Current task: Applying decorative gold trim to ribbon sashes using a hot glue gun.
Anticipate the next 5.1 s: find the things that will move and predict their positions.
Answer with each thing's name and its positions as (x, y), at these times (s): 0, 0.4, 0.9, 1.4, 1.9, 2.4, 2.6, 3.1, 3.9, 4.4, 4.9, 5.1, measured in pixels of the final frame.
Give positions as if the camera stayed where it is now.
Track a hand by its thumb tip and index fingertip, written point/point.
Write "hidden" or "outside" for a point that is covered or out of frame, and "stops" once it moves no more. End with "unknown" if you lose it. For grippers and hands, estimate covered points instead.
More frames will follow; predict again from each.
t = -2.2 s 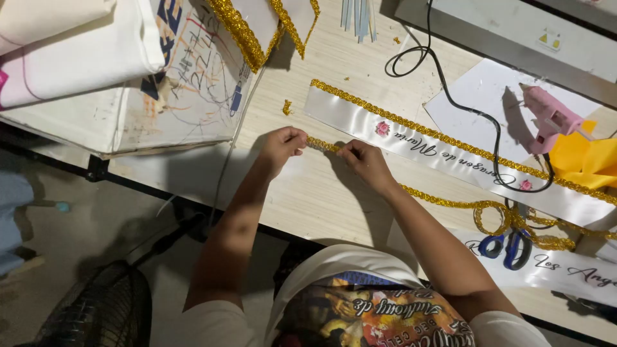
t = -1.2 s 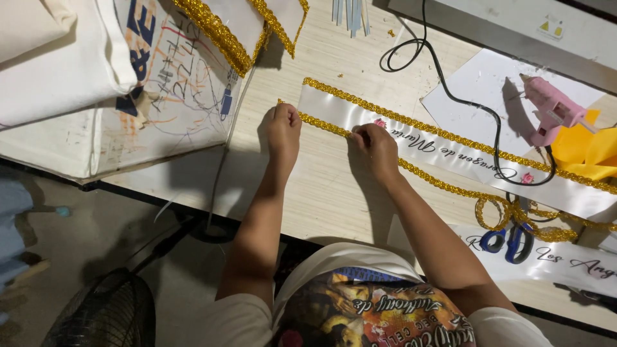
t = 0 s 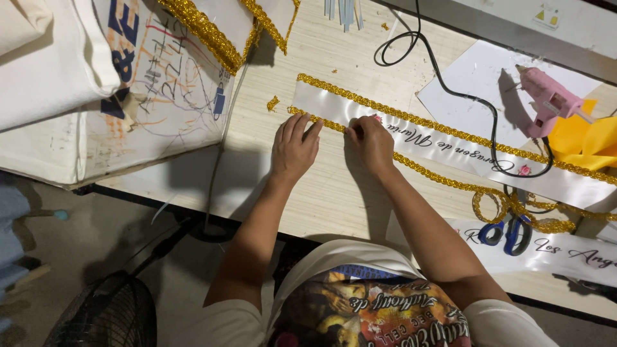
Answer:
long gold sequin trim strip: (411, 164) (412, 165) (411, 162) (410, 164) (412, 168) (413, 169) (411, 169) (409, 167) (414, 178) stops
left hand: (317, 137)/(319, 122) (317, 137)/(319, 121) (315, 136)/(318, 122) (313, 136)/(317, 122) (313, 134)/(313, 121) (313, 138)/(312, 123) (310, 137)/(310, 123) (305, 132)/(302, 117) (313, 131)/(301, 122) (293, 127)/(292, 119) (321, 148)/(329, 136) (321, 148)/(330, 136)
right hand: (347, 129)/(355, 128) (355, 131)/(359, 125) (342, 151)/(342, 133) (336, 146)/(338, 126) (338, 153)/(342, 130) (339, 162)/(340, 139) (330, 160)/(334, 136) (331, 159)/(335, 137) (348, 162)/(347, 143) (348, 163)/(347, 141) (353, 163)/(352, 149) (343, 148)/(341, 138)

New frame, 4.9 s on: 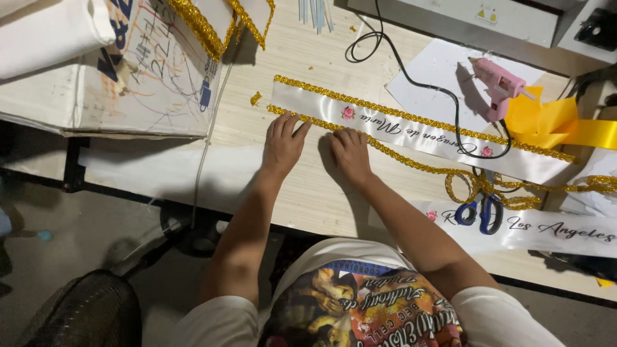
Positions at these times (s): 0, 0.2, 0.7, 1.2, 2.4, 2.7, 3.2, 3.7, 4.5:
long gold sequin trim strip: (390, 153) (390, 152) (386, 149) (389, 151) (383, 151) (392, 157) (394, 159) (420, 165) (403, 175)
left hand: (302, 133)/(308, 121) (302, 133)/(309, 121) (301, 132)/(310, 118) (301, 130)/(311, 117) (288, 125)/(288, 116) (277, 119)/(274, 114) (293, 131)/(292, 131) (404, 170)/(407, 164) (398, 180)/(387, 175)
right hand: (333, 147)/(331, 132) (323, 133)/(320, 122) (316, 127)/(317, 122) (333, 138)/(334, 131) (334, 173)/(332, 172) (353, 145)/(354, 140) (417, 184)/(411, 175) (443, 183)/(446, 170) (414, 198)/(414, 191)

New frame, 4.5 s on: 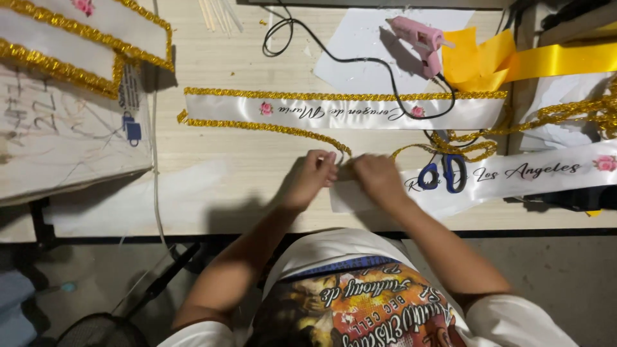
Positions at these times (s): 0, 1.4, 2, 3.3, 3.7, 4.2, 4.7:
long gold sequin trim strip: (345, 152) (287, 157) (293, 146) (290, 170) (282, 165) (282, 165) (293, 148)
pink hot glue gun: (420, 39) (420, 39) (420, 39) (429, 9) (388, 80) (396, 65) (392, 40)
left hand: (336, 160)/(330, 157) (196, 140)/(175, 136) (246, 137)/(247, 130) (311, 199)/(317, 190) (232, 167)/(237, 167) (163, 177)/(152, 176) (276, 161)/(272, 151)
right hand: (358, 173)/(353, 167) (365, 185)/(362, 180) (326, 173)/(327, 173) (419, 37)/(427, 31) (380, 83)/(388, 73) (386, 84)/(396, 66) (391, 59)/(400, 48)

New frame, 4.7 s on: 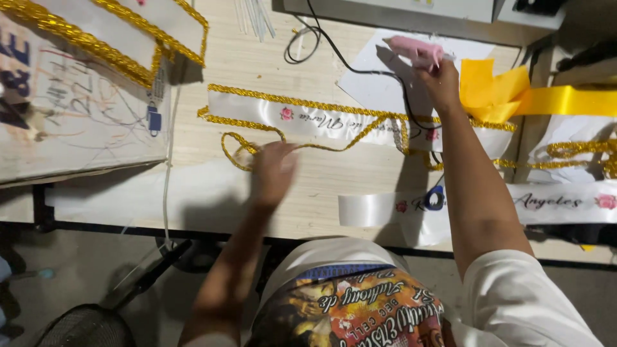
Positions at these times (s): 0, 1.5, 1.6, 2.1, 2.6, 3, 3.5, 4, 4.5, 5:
long gold sequin trim strip: (313, 147) (350, 180) (350, 178) (351, 170) (357, 169) (329, 146) (311, 141) (303, 168) (302, 186) (300, 154)
pink hot glue gun: (417, 52) (418, 47) (418, 47) (418, 47) (418, 47) (418, 47) (418, 47) (418, 47) (418, 47) (409, 27)
blue-handled scissors: (437, 195) (449, 179) (449, 178) (531, 208) (447, 194) (455, 198) stops
left hand: (295, 158)/(293, 147) (356, 179)/(352, 180) (354, 174)/(350, 175) (350, 162)/(346, 166) (380, 199)/(385, 193) (313, 148)/(303, 142) (248, 162)/(258, 158) (231, 151)/(202, 148) (277, 132)/(276, 122) (247, 129)/(255, 126)
right hand: (414, 71)/(423, 61) (435, 195)/(456, 167) (434, 199)/(456, 164) (531, 233)/(541, 194) (459, 215)/(455, 185) (389, 157)/(392, 150) (374, 201)/(370, 199) (345, 180)/(340, 170) (380, 137)/(389, 125) (416, 46)/(427, 37)

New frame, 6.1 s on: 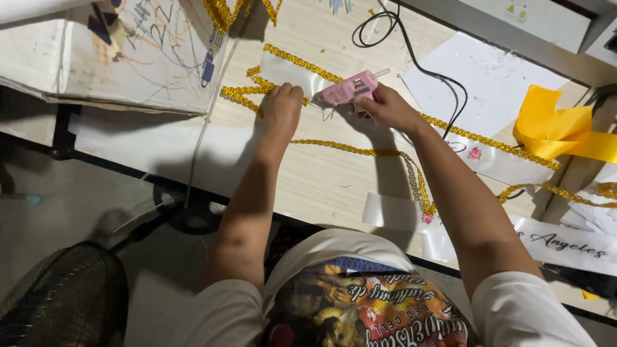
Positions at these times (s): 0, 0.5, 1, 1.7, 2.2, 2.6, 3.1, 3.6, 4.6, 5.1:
pink hot glue gun: (350, 90) (337, 84) (332, 83) (339, 85) (352, 88) (359, 94) (367, 95) (351, 91) (367, 99) (374, 102)
right hand: (358, 100)/(356, 98) (345, 94)/(347, 92) (336, 93)/(342, 90) (345, 94)/(350, 96) (356, 97)/(363, 98) (363, 103)/(370, 103) (370, 104)/(375, 105) (357, 98)/(360, 101) (371, 106)/(376, 109) (378, 110)/(383, 114)

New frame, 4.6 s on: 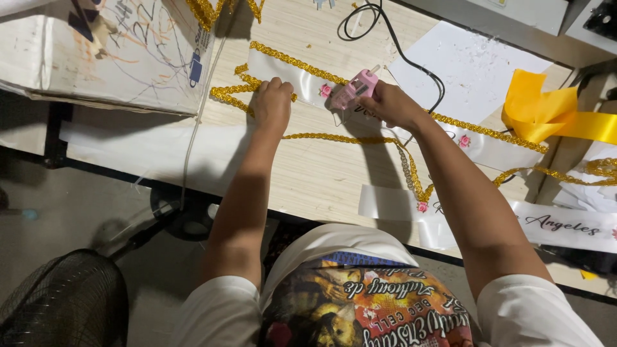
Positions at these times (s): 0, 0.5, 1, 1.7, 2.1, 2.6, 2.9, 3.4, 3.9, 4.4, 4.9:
long gold sequin trim strip: (326, 137) (326, 137) (328, 139) (334, 139) (316, 138) (313, 144) (313, 143) (325, 146) stops
pink hot glue gun: (355, 91) (362, 94) (392, 110) (522, 70) stops
left hand: (287, 95)/(289, 93) (287, 95)/(290, 91) (289, 94)/(290, 93) (292, 120)/(274, 90) (293, 127)/(291, 114) (306, 125)/(306, 120) (298, 116)/(303, 97) (297, 109)/(301, 97) (295, 112)/(299, 98) (297, 114)/(306, 99) (297, 119)/(309, 101)
right hand: (360, 98)/(366, 101) (368, 103)/(373, 106) (390, 125)/(396, 121) (504, 109)/(523, 105) (349, 130)/(345, 129) (317, 117)/(315, 126) (327, 124)/(327, 129) (351, 119)/(354, 124) (352, 115)/(358, 121) stops

